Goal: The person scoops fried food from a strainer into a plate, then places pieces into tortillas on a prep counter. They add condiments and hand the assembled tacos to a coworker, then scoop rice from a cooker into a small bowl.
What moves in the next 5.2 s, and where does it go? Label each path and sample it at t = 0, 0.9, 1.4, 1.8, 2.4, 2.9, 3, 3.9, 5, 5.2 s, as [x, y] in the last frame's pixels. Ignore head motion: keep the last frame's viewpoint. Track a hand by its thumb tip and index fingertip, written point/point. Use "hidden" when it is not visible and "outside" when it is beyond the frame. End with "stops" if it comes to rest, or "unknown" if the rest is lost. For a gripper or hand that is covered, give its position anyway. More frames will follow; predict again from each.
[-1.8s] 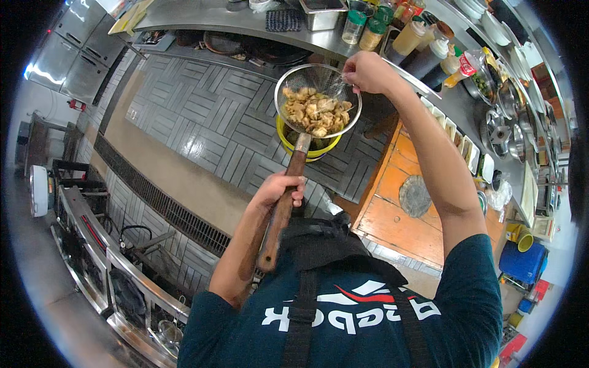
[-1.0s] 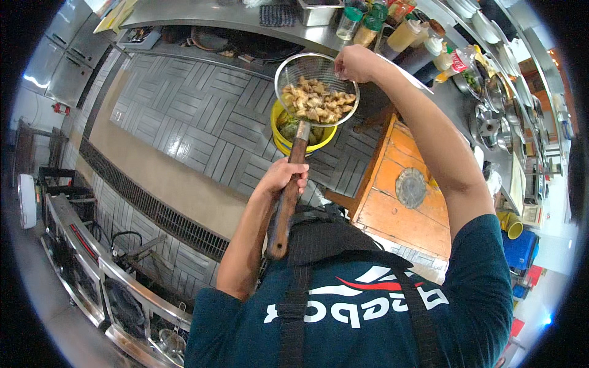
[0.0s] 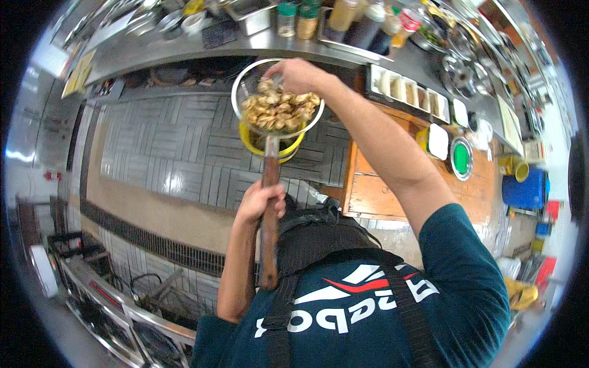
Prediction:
wire mesh strainer with wooden handle: [273, 136] [282, 147] [285, 135] [277, 140] [271, 139] [271, 147] [271, 155] [278, 151] [495, 186] [514, 222]
batch of golden fried food pieces: [279, 109] [291, 116] [291, 107] [286, 115] [278, 113] [278, 122] [277, 121] [288, 125] [509, 180] [526, 218]
left hand: [281, 185]/[278, 188] [284, 201]/[284, 198] [293, 182]/[291, 186] [290, 190]/[288, 195] [282, 194]/[278, 200] [280, 195]/[278, 199] [279, 198]/[275, 204] [277, 204]/[275, 204] [475, 212]/[471, 207] [500, 238]/[496, 237]
right hand: [283, 86]/[272, 80] [420, 144]/[420, 146] [426, 105]/[428, 109] [323, 67]/[329, 62] [275, 68]/[276, 65] [287, 84]/[288, 80] [284, 81]/[284, 78] [286, 109]/[271, 97] [459, 241]/[452, 236] [490, 250]/[483, 243]

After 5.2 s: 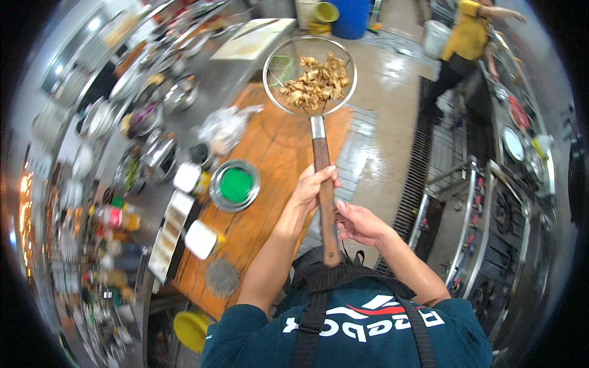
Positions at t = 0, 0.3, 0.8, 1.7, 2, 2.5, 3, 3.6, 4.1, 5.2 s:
wire mesh strainer with wooden handle: [317, 117] [393, 86] [405, 74] [332, 51] [220, 172] [189, 317] [186, 333] [178, 355] [162, 357] [173, 360]
batch of golden fried food pieces: [316, 82] [394, 71] [398, 63] [307, 42] [188, 174] [167, 323] [168, 328] [162, 338] [154, 338] [168, 347]
left hand: [332, 164]/[334, 165] [390, 119]/[400, 131] [387, 111]/[386, 116] [343, 196]/[344, 204] [282, 295]/[284, 294] [88, 333]/[90, 332] [57, 288]/[58, 287] [37, 256]/[41, 255] [37, 223]/[39, 224] [26, 211]/[29, 207]
right hand: [339, 202]/[325, 212] [400, 128]/[397, 135] [426, 98]/[421, 101] [387, 59]/[382, 74] [307, 125]/[302, 159] [235, 299]/[249, 302] [221, 355]/[233, 349] outside outside outside

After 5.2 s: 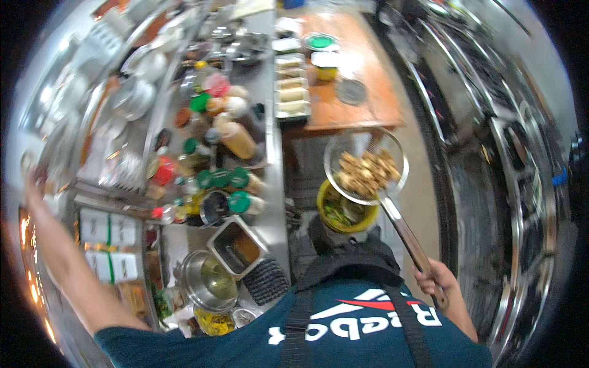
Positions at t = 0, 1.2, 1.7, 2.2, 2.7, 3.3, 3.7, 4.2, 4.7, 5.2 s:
wire mesh strainer with wooden handle: [383, 198] [436, 92] [408, 57] [384, 25] [356, 16] [342, 19] [341, 21] [342, 22] [342, 21] [342, 15]
round white plate: hidden [391, 99] [381, 66] [362, 37] [338, 30] [330, 27] stops
batch of golden fried food pieces: [367, 173] [416, 75] [388, 45] [368, 20] [341, 15] [325, 20] [323, 23] [323, 24] [324, 34] [326, 35]
left hand: [33, 162]/[38, 159] [381, 115]/[372, 106] [379, 79]/[368, 74] [368, 48]/[355, 47] [344, 41]/[334, 42] [332, 37]/[329, 41] [338, 34]/[324, 36] [342, 30]/[326, 33] [338, 33]/[324, 38] [333, 45]/[330, 48]
right hand: [430, 262]/[417, 268] [469, 153]/[467, 150] [442, 100]/[441, 99] [416, 50]/[415, 50] [389, 32]/[388, 32] [379, 30]/[377, 30] [380, 31]/[377, 30] [380, 32]/[378, 31] [380, 31]/[377, 30] [381, 25]/[377, 23]

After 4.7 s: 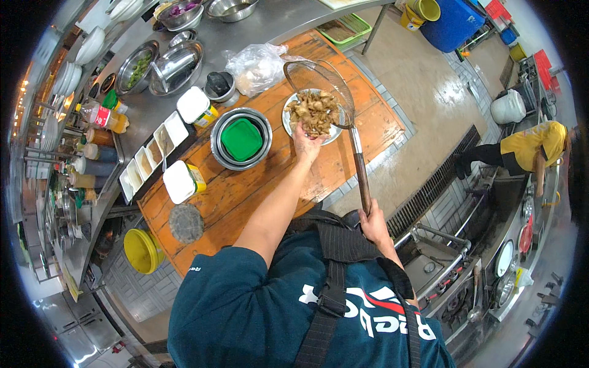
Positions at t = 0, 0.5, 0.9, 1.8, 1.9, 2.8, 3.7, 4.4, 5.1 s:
wire mesh strainer with wooden handle: [352, 129] [364, 123] [384, 112] [456, 63] [455, 56] [449, 16] [450, 23] [451, 26] [451, 29]
round white plate: [313, 118] [313, 118] [314, 117] [353, 69] [357, 41] outside outside hidden hidden
batch of golden fried food pieces: [313, 112] [313, 116] [312, 118] [334, 84] [336, 56] hidden hidden hidden hidden
left hand: [326, 135]/[298, 120] [294, 141]/[286, 140] [298, 139]/[299, 137] [333, 117]/[329, 115] [333, 85]/[329, 84] outside outside outside outside
right hand: [361, 211]/[368, 202] [376, 209]/[383, 198] [395, 198]/[397, 191] [483, 108]/[473, 110] [480, 97]/[471, 99] [461, 38]/[448, 36] [455, 35]/[444, 37] [461, 47]/[449, 36] [457, 47]/[442, 41]

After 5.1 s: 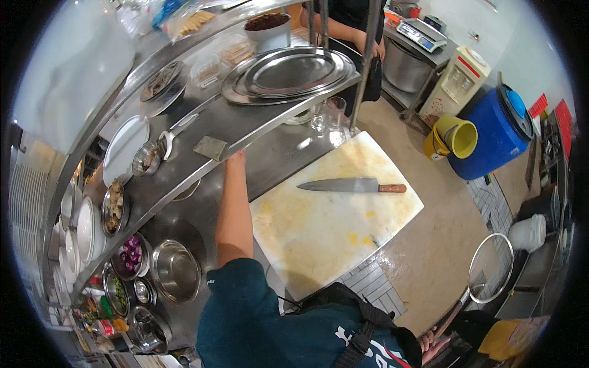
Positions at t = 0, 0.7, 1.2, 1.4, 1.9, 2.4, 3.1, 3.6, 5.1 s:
wire mesh strainer with wooden handle: [469, 290] [450, 317] outside outside outside outside hidden hidden hidden
round white plate: hidden [342, 181] [434, 267] [447, 297] [455, 307] [456, 292] [457, 224] [444, 146] [283, 41]
batch of golden fried food pieces: hidden [343, 181] [434, 267] [447, 297] [456, 306] [456, 292] [457, 224] [444, 146] [284, 41]
left hand: [223, 137]/[226, 132] [320, 208]/[321, 195] [406, 269]/[406, 269] [429, 300]/[430, 295] [434, 317]/[437, 310] [434, 307]/[435, 300] [439, 241]/[440, 235] [436, 162]/[435, 158] [292, 47]/[287, 49]
right hand: [450, 337]/[436, 327] [418, 362]/[410, 349] outside outside outside outside [457, 319]/[453, 318] [482, 240]/[480, 241] [283, 30]/[264, 35]

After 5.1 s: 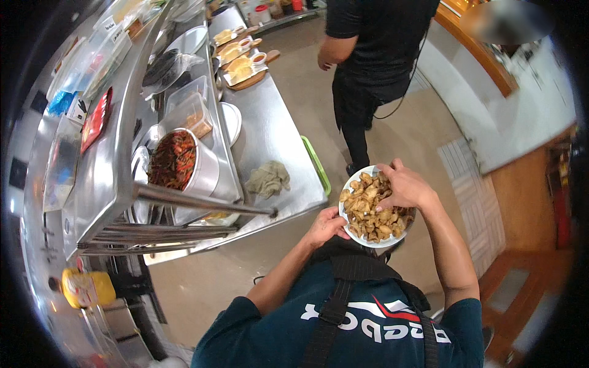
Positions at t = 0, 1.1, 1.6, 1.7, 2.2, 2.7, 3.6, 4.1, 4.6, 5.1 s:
round white plate: [375, 207] [281, 77] [258, 80] [256, 81] [260, 90] [254, 69] [247, 53] [245, 56] [248, 58] [243, 53]
batch of golden fried food pieces: [375, 209] [284, 78] [261, 80] [259, 81] [264, 89] [257, 69] [257, 49] [248, 52] [251, 54] [246, 49]
handful of fried food pieces: hidden [270, 65] [239, 61] [235, 57] [237, 73] [236, 64] [233, 45] stops
handful of fried food pieces: hidden hidden hidden hidden hidden hidden [238, 54] [219, 43] [229, 52] hidden
left hand: [345, 222]/[354, 213] [292, 93]/[288, 93] [269, 92]/[265, 93] [268, 93]/[265, 94] [276, 98]/[270, 101] [263, 79]/[259, 81] [257, 56]/[254, 61] [259, 57]/[255, 62] [264, 58]/[260, 62] [257, 54]/[254, 60]
right hand: [383, 210]/[382, 169] [284, 70]/[264, 73] [249, 65]/[238, 67] [244, 61]/[234, 63] [245, 73]/[233, 79] [248, 55]/[229, 63] [244, 52]/[234, 58] [220, 44]/[213, 50] [222, 49]/[218, 52] [233, 42]/[225, 46]

